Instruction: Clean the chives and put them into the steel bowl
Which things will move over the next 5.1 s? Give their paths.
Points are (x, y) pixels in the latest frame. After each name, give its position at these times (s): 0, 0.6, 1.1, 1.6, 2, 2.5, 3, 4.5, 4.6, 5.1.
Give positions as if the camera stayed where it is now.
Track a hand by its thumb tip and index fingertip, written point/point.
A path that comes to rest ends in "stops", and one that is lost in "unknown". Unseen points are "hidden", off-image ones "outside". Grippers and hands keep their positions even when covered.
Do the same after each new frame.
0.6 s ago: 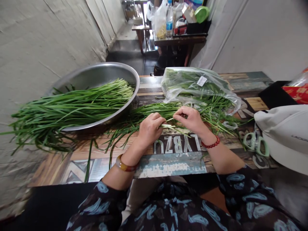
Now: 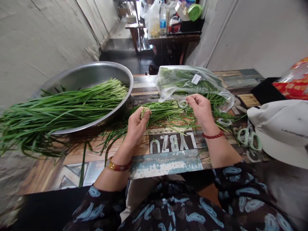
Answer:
small bunch of chives: (141, 117) (139, 121) (151, 123) (148, 121) (154, 125) (151, 123) (151, 125) (143, 118) stops
left hand: (150, 111)/(150, 117) (142, 112)/(142, 111) (163, 123)/(160, 127) (160, 120)/(155, 125) (162, 123)/(162, 128) (163, 121)/(157, 128) (154, 124)/(156, 125) (155, 115)/(153, 119) stops
right hand: (187, 98)/(184, 100) (177, 110)/(176, 111) (168, 116)/(168, 120) (169, 114)/(170, 116) (164, 118)/(166, 125) (169, 112)/(169, 115) (163, 124)/(165, 125) (178, 105)/(176, 107) (177, 107)/(175, 107) (176, 109)/(175, 109)

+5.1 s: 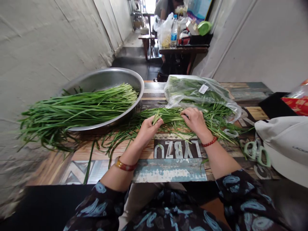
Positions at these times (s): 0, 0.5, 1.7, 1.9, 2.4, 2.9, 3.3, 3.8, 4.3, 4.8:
small bunch of chives: (153, 123) (153, 123) (153, 124) (153, 125) (160, 128) (156, 124) (149, 120) (147, 117) (150, 119) (156, 126)
left hand: (163, 120)/(161, 125) (163, 121)/(160, 125) (164, 123)/(160, 129) (163, 123)/(159, 129) (161, 129)/(166, 131) (162, 123)/(161, 128) (156, 115)/(158, 119) (157, 114)/(157, 117) (160, 116)/(161, 116) (167, 125)/(166, 128)
right hand: (182, 116)/(181, 116) (182, 117)/(181, 118) (181, 117)/(179, 117) (177, 123)/(174, 118) (173, 120)/(172, 126) (196, 104)/(192, 113) (186, 118)/(185, 119) (185, 120)/(185, 120) (186, 116)/(185, 114) (183, 116)/(183, 113)

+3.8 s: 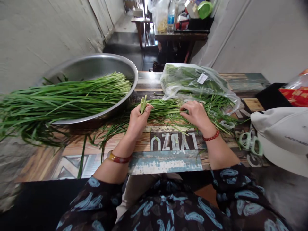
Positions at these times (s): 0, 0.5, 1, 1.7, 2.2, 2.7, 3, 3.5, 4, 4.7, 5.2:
small bunch of chives: (142, 109) (145, 111) (151, 118) (151, 117) (140, 111) (146, 113) (160, 125) (150, 116) (151, 117) (148, 115) (152, 117)
single long chive stalk: hidden hidden hidden hidden (168, 112) (173, 110) (173, 110) (175, 110) (176, 112) (174, 113) (179, 109)
left hand: (152, 106)/(152, 109) (155, 108)/(156, 108) (163, 118)/(162, 121) (161, 116)/(160, 120) (148, 105)/(151, 107) (152, 112)/(155, 112) (158, 125)/(166, 121) (158, 116)/(156, 120) (158, 115)/(153, 122) (154, 113)/(153, 117) (157, 117)/(156, 122)
right hand: (182, 112)/(181, 112) (183, 108)/(182, 106) (180, 107)/(179, 105) (178, 111)/(174, 112) (181, 110)/(178, 110) (184, 110)/(183, 108) (185, 107)/(186, 106) (187, 102)/(188, 105) (171, 114)/(173, 112) (175, 107)/(177, 107) (181, 101)/(186, 107)

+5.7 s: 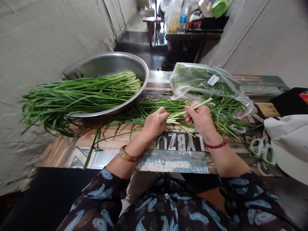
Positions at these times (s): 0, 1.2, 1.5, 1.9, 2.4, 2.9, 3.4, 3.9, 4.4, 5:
small bunch of chives: (163, 119) (156, 111) (152, 107) (158, 111) (162, 118) (162, 116) (163, 117) (163, 116) (155, 111) (154, 110)
single long chive stalk: (185, 112) (189, 111) (193, 108) (188, 111) (182, 115) (173, 113) (173, 110) (168, 113) (192, 106) (173, 125)
left hand: (163, 121)/(169, 121) (161, 108)/(156, 115) (159, 105)/(157, 110) (165, 111)/(164, 113) (175, 121)/(173, 120) (174, 119)/(171, 117) (173, 119)/(171, 118) (174, 117)/(169, 121) (167, 110)/(164, 114) (168, 109)/(165, 112)
right hand: (185, 106)/(189, 111) (193, 101)/(197, 107) (201, 96)/(201, 105) (194, 103)/(192, 108) (183, 109)/(184, 110) (175, 113)/(177, 113) (173, 125)/(173, 119) (174, 125)/(176, 130) (192, 116)/(188, 118) (175, 134)/(172, 134)

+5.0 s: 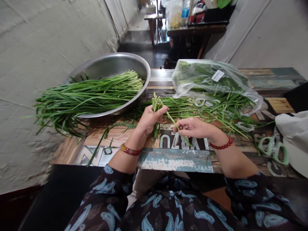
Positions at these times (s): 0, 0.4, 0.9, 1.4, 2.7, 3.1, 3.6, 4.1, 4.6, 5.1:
small bunch of chives: (156, 109) (161, 113) (161, 114) (168, 119) (167, 120) (162, 111) (150, 104) (148, 103) (158, 110) (163, 116)
single long chive stalk: (175, 124) (182, 130) hidden hidden hidden hidden hidden hidden hidden hidden
left hand: (169, 108)/(167, 110) (171, 112)/(166, 116) (172, 114)/(173, 112) (180, 122)/(176, 127) (167, 121)/(170, 119) (165, 113)/(164, 115) (156, 103)/(155, 105) (154, 101)/(154, 106) (164, 111)/(162, 116) (163, 117)/(164, 120)
right hand: (178, 132)/(175, 133) (176, 128)/(177, 133) (186, 116)/(182, 116) (176, 116)/(177, 118) (175, 114)/(176, 117) (203, 94)/(201, 99) (193, 107)/(191, 109) (191, 118)/(190, 122) (187, 119)/(184, 119) (190, 112)/(188, 113)

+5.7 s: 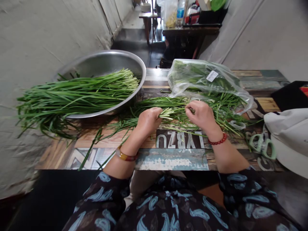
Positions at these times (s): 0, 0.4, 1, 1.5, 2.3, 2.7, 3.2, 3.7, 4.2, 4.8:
small bunch of chives: (160, 116) (161, 116) (165, 122) (161, 115) (145, 104) (140, 102) (144, 103) (164, 119) stops
left hand: (159, 118)/(160, 120) (161, 119)/(161, 122) (164, 122)/(166, 125) (161, 118)/(159, 121) (151, 103)/(150, 108) (145, 100)/(142, 107) (148, 103)/(147, 109) (172, 122)/(167, 126) (167, 123)/(165, 126) (172, 123)/(165, 127)
right hand: (188, 109)/(185, 111) (187, 109)/(184, 112) (180, 112)/(178, 116) (184, 111)/(181, 114) (185, 120)/(186, 124) (177, 123)/(173, 122) (178, 127)/(178, 131) (178, 120)/(176, 122) (177, 117)/(176, 119) (186, 106)/(183, 109)

